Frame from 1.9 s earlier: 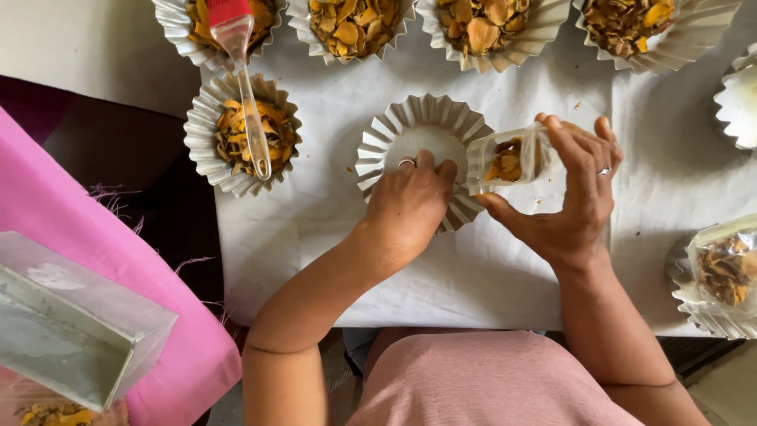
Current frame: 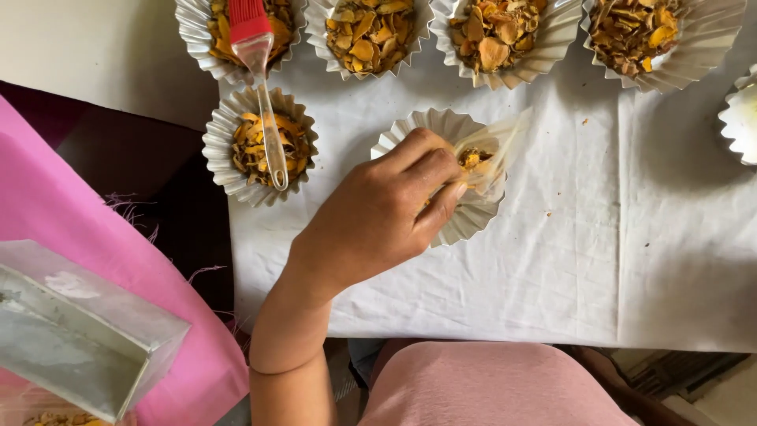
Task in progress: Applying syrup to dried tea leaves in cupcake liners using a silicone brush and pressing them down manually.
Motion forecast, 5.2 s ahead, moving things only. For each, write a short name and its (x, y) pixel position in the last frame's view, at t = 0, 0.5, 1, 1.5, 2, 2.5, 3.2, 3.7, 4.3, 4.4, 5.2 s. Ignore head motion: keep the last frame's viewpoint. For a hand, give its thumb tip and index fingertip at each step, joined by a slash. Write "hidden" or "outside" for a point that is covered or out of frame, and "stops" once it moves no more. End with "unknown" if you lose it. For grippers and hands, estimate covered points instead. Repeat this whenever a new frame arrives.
small clear plastic bag of dried slices: (483, 160) (457, 162) (535, 173) (541, 201) (597, 173) (550, 168) (539, 179) (570, 160) stops
left hand: (456, 186)/(449, 187) (433, 180)/(427, 181) (503, 210)/(505, 192) (522, 267)/(528, 200) (444, 196)/(465, 176) (431, 194)/(449, 185) (521, 185)/(516, 175) (437, 199)/(449, 207) (428, 189)/(434, 185) (421, 194)/(442, 176) (465, 200)/(435, 192)

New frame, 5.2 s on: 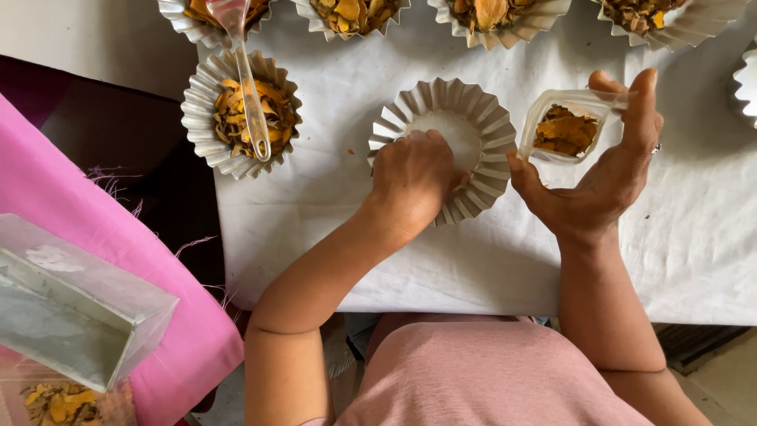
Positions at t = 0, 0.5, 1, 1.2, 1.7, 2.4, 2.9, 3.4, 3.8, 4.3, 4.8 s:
small clear plastic bag of dried slices: (565, 128) (561, 128) (541, 146) (538, 153) (559, 129) (548, 134) (537, 153) (545, 160) (541, 210) (517, 219) (453, 221)
left hand: (461, 175)/(430, 166) (432, 162)/(432, 174) (488, 156)/(477, 157) (516, 158)/(509, 141) (417, 168)/(459, 145) (408, 157)/(426, 159) (510, 156)/(513, 137) (510, 208)/(509, 154) (512, 223)/(515, 211) (516, 179)/(498, 189) (437, 164)/(420, 175)
right hand: (516, 148)/(648, 84) (511, 151)/(642, 83) (497, 159)/(609, 100) (498, 155)/(592, 108) (505, 152)/(634, 82) (502, 153)/(620, 87) (497, 158)/(596, 107) (491, 186)/(617, 119) (571, 211)/(588, 138) (542, 189)/(547, 182) (509, 155)/(537, 121)

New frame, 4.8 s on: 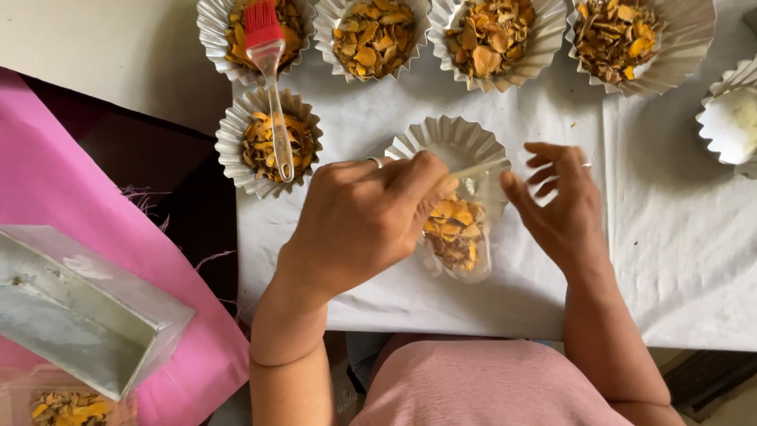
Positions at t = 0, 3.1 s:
left hand: (444, 179)/(430, 187) (235, 170)/(223, 154)

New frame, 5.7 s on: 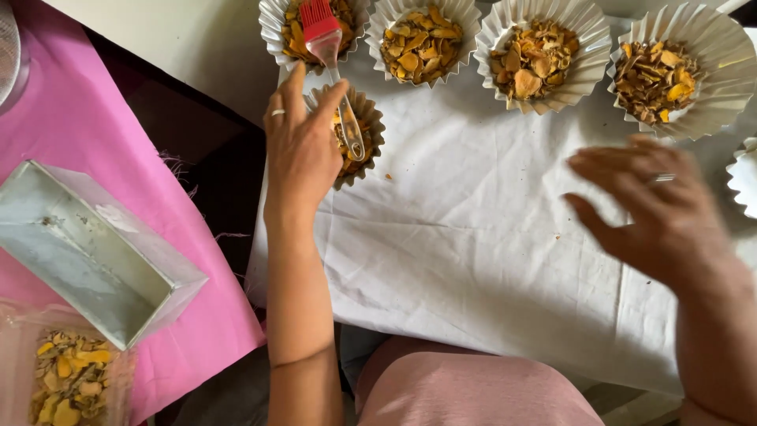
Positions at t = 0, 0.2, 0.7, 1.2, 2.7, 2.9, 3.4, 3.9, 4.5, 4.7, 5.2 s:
red silicone brush with clear handle: (335, 77) (339, 73) (290, 71) (257, 107) (295, 124) (346, 127) (329, 112) (349, 104) (346, 111) (333, 105) (286, 126)
small fluted metal tin of dried slices: (341, 137) (341, 137) (341, 137) (341, 137) (341, 137) (422, 159) (416, 152) stops
empty fluted metal tin: (745, 178) (745, 178) (745, 178) (749, 205) (560, 176) (560, 176) (560, 176) (558, 186) (540, 179) (527, 183) (522, 177)
left hand: (324, 130)/(341, 84) (340, 116)/(360, 92) (304, 103)/(301, 79) (247, 122)/(242, 126) (273, 122)/(260, 101) (326, 124)/(326, 102) (375, 115)/(391, 115) (389, 111)/(403, 117) (389, 111)/(402, 109) (374, 106)/(389, 108) (294, 108)/(311, 86)
right hand: (570, 195)/(576, 167) (489, 217)/(482, 191) (539, 196)/(542, 166) (731, 249)/(731, 250) (437, 212)/(442, 179) (457, 175)/(468, 103) (528, 152)/(536, 97) (602, 154)/(629, 171) (596, 140)/(620, 170) (585, 143)/(610, 170) (441, 151)/(440, 142)

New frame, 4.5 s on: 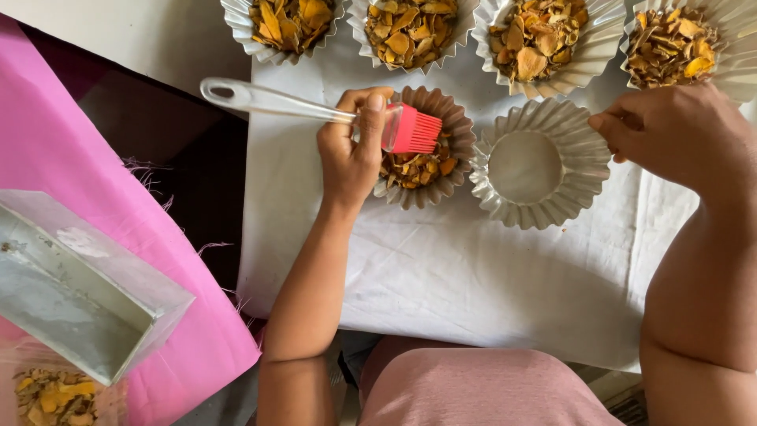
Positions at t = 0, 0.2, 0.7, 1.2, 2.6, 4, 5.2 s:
red silicone brush with clear handle: (325, 112) (309, 106) (258, 134) (259, 146) (299, 142) (273, 123) (313, 181)
empty fluted metal tin: (539, 163) (525, 168) (564, 163) stops
left hand: (375, 104)/(389, 97) (357, 98)/(374, 97) (265, 107)/(283, 78) (290, 113)/(310, 98) (348, 112)/(360, 100) (312, 102)/(336, 99) (378, 146)/(382, 126)
right hand: (599, 120)/(624, 151) (587, 123)/(614, 152) (434, 143)/(433, 133) (420, 178)/(418, 175) (508, 134)/(516, 107) (459, 148)/(468, 135) (541, 174)/(568, 168)

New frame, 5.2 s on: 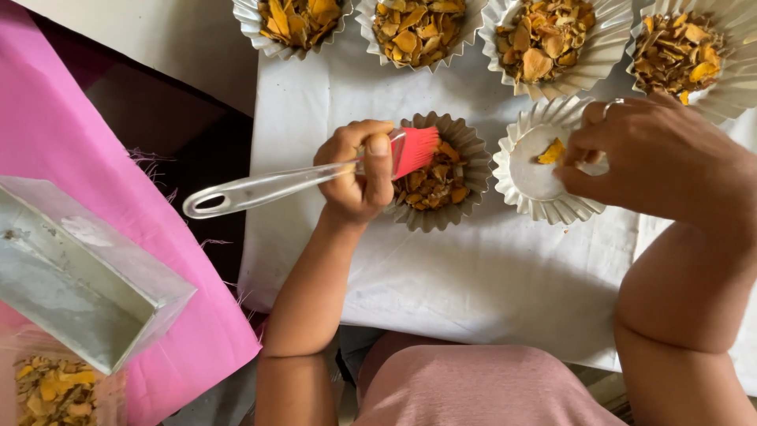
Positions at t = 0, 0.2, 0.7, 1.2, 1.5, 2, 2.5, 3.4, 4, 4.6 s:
red silicone brush with clear handle: (317, 175) (313, 172) (316, 184) (335, 192) (333, 186) (329, 187) (347, 209) (317, 189) (332, 192) (338, 205)
left hand: (382, 142)/(386, 123) (376, 138)/(380, 119) (367, 153)/(371, 132) (389, 152)/(386, 132) (388, 146)/(383, 126) (383, 141)/(383, 126) (397, 167)/(398, 149) (371, 147)/(364, 127) (384, 149)/(382, 133) (397, 165)/(398, 149)
right hand: (543, 174)/(570, 169) (482, 166)/(501, 147) (472, 160)/(460, 155) (528, 152)/(515, 141) (496, 145)/(507, 132) (437, 158)/(446, 152) (456, 148)/(459, 147) (461, 179)/(465, 155) (445, 169)/(458, 167) (469, 151)/(474, 147)

